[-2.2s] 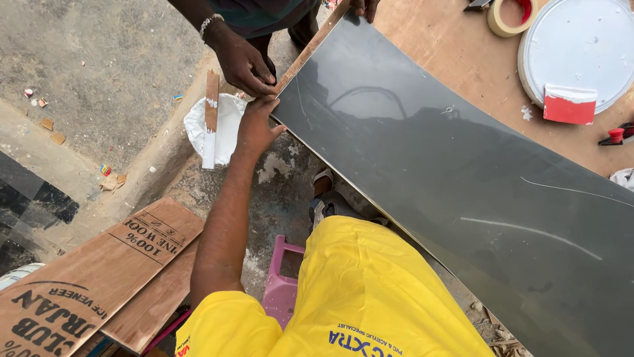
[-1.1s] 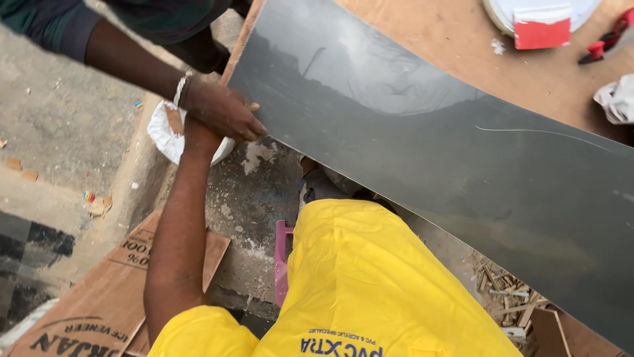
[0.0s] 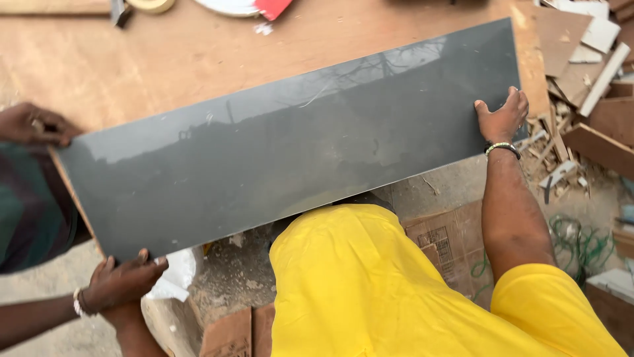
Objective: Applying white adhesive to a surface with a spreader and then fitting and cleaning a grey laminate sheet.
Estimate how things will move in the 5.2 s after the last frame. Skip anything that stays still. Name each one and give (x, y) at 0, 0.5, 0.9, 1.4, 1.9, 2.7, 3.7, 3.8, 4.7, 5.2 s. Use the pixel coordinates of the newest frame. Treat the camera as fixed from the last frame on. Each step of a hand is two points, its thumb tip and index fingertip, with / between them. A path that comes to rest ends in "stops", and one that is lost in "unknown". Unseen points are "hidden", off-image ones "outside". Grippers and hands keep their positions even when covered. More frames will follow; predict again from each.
grey laminate panel: (307, 142) (291, 148) (295, 147) (311, 142) (316, 137) stops
white cloth rag: hidden hidden hidden hidden hidden outside (272, 153) (268, 134) (298, 129) (129, 251)
left hand: (155, 272)/(162, 261) (121, 270)/(130, 261) (110, 289)/(117, 271) (135, 270)/(147, 257) (208, 322)/(190, 314) (324, 209)/(312, 204) (262, 181)/(219, 146) (208, 194)/(154, 169) (130, 211)/(83, 193) (52, 228)/(53, 214)
right hand: (476, 104)/(514, 87) (501, 133)/(516, 127) (504, 130)/(520, 125) (513, 133)/(524, 128) (462, 123)/(494, 101) outside (286, 159)/(284, 126) (305, 117)/(318, 93) (367, 119)/(387, 105) (151, 248)/(138, 217)

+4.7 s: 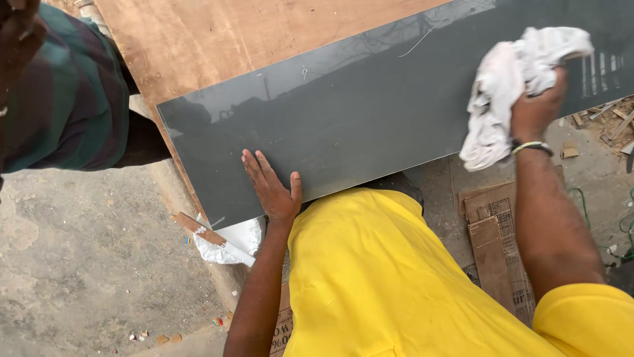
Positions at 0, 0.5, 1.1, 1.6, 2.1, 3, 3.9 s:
white cloth rag: (510, 89) (303, 208) (429, 105) (494, 97) (554, 90) (550, 96) (551, 101)
left hand: (295, 171)/(257, 153) (232, 183)/(226, 171) (415, 175)/(405, 140) (402, 128)/(399, 107) (402, 129)/(398, 108) (398, 128)/(395, 113) (396, 129)/(395, 111)
right hand: (526, 81)/(560, 64) (311, 207)/(299, 177) (475, 122)/(496, 98) unknown

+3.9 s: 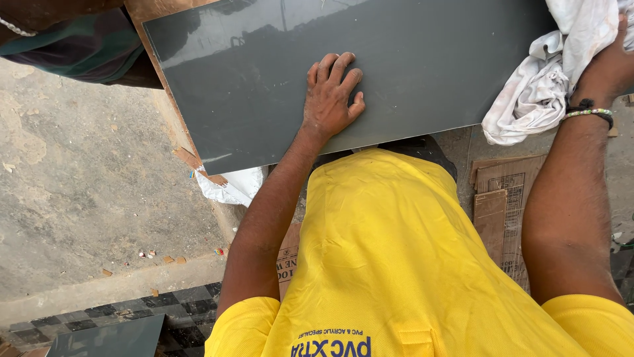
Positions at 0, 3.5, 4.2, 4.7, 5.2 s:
white cloth rag: (560, 67) hidden (478, 86) outside (618, 4)
left hand: (357, 96)/(356, 75) (355, 39)/(363, 26) (465, 89)/(457, 31) outside outside

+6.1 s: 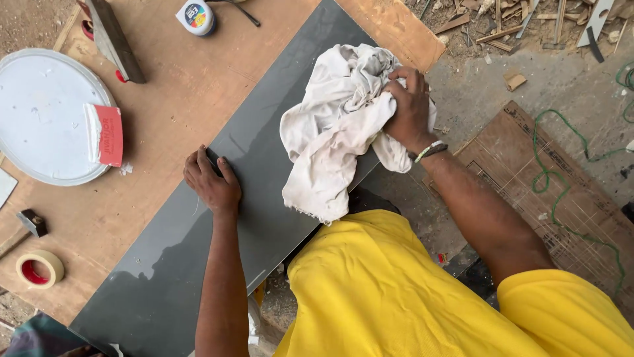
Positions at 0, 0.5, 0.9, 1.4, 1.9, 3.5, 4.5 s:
white cloth rag: (339, 121) (288, 195) (305, 177) (188, 321) outside outside outside
left hand: (221, 160)/(202, 148) (190, 224)/(154, 233) (143, 330)/outside (211, 332)/(182, 344) (185, 338)/outside outside outside
right hand: (365, 118)/(379, 103) (318, 177)/(311, 161) (325, 155)/(324, 144) (197, 316)/(162, 316) (199, 338)/(164, 336) outside (340, 271)/(342, 277)

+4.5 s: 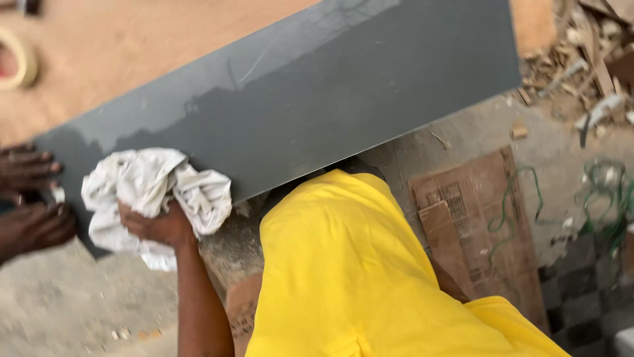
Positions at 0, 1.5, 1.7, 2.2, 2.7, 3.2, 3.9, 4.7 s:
grey laminate panel: (292, 114) (292, 114) (292, 114) (292, 114) (292, 114) (292, 114) (292, 114) (332, 62)
white cloth rag: (154, 196) (468, 68) (519, 39) (501, 39) (516, 41) outside outside outside
left hand: (170, 190)/(120, 202) (463, 73)/(462, 41) (501, 58)/(515, 14) (502, 46)/(495, 19) (514, 42)/(492, 26) (464, 59)/(443, 64) (484, 33)/(475, 42) outside/(486, 10)
right hand: (414, 221)/(410, 228) (535, 192)/(516, 192) (539, 181)/(522, 181) (578, 159)/(567, 161) (612, 24)/(584, 18) outside outside outside

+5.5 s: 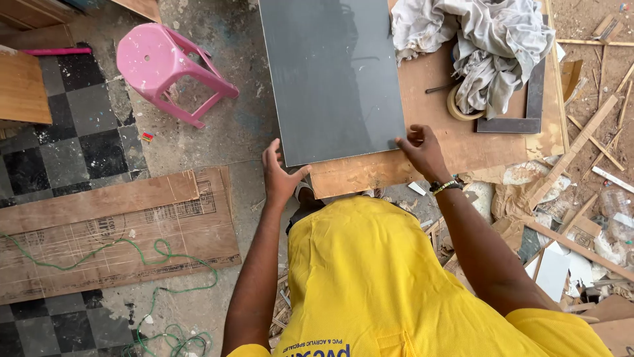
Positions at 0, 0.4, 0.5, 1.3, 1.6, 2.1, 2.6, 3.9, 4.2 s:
grey laminate panel: (327, 40) (319, 40) (320, 48) (360, 108) (359, 123) (354, 118) (335, 151) (335, 189) (330, 188)
masking tape roll: (466, 102) (466, 102) (466, 102) (496, 167) (469, 158) (493, 234) (386, 264) (395, 268) (393, 258)
left hand: (305, 167)/(285, 145) (295, 165)/(295, 165) (297, 174)/(297, 174) (309, 243)/(297, 227) (324, 262)/(301, 241) (307, 246)/(309, 247) (286, 245)/(287, 248) (274, 260)/(269, 252) (273, 258)/(267, 252)
right hand: (396, 143)/(406, 134) (398, 149)/(406, 149) (400, 157)/(407, 158) (481, 191)/(493, 177) (474, 176)/(478, 168) (473, 233)/(494, 226) (389, 249)/(389, 250) (386, 262)/(399, 261) (384, 255)/(397, 252)

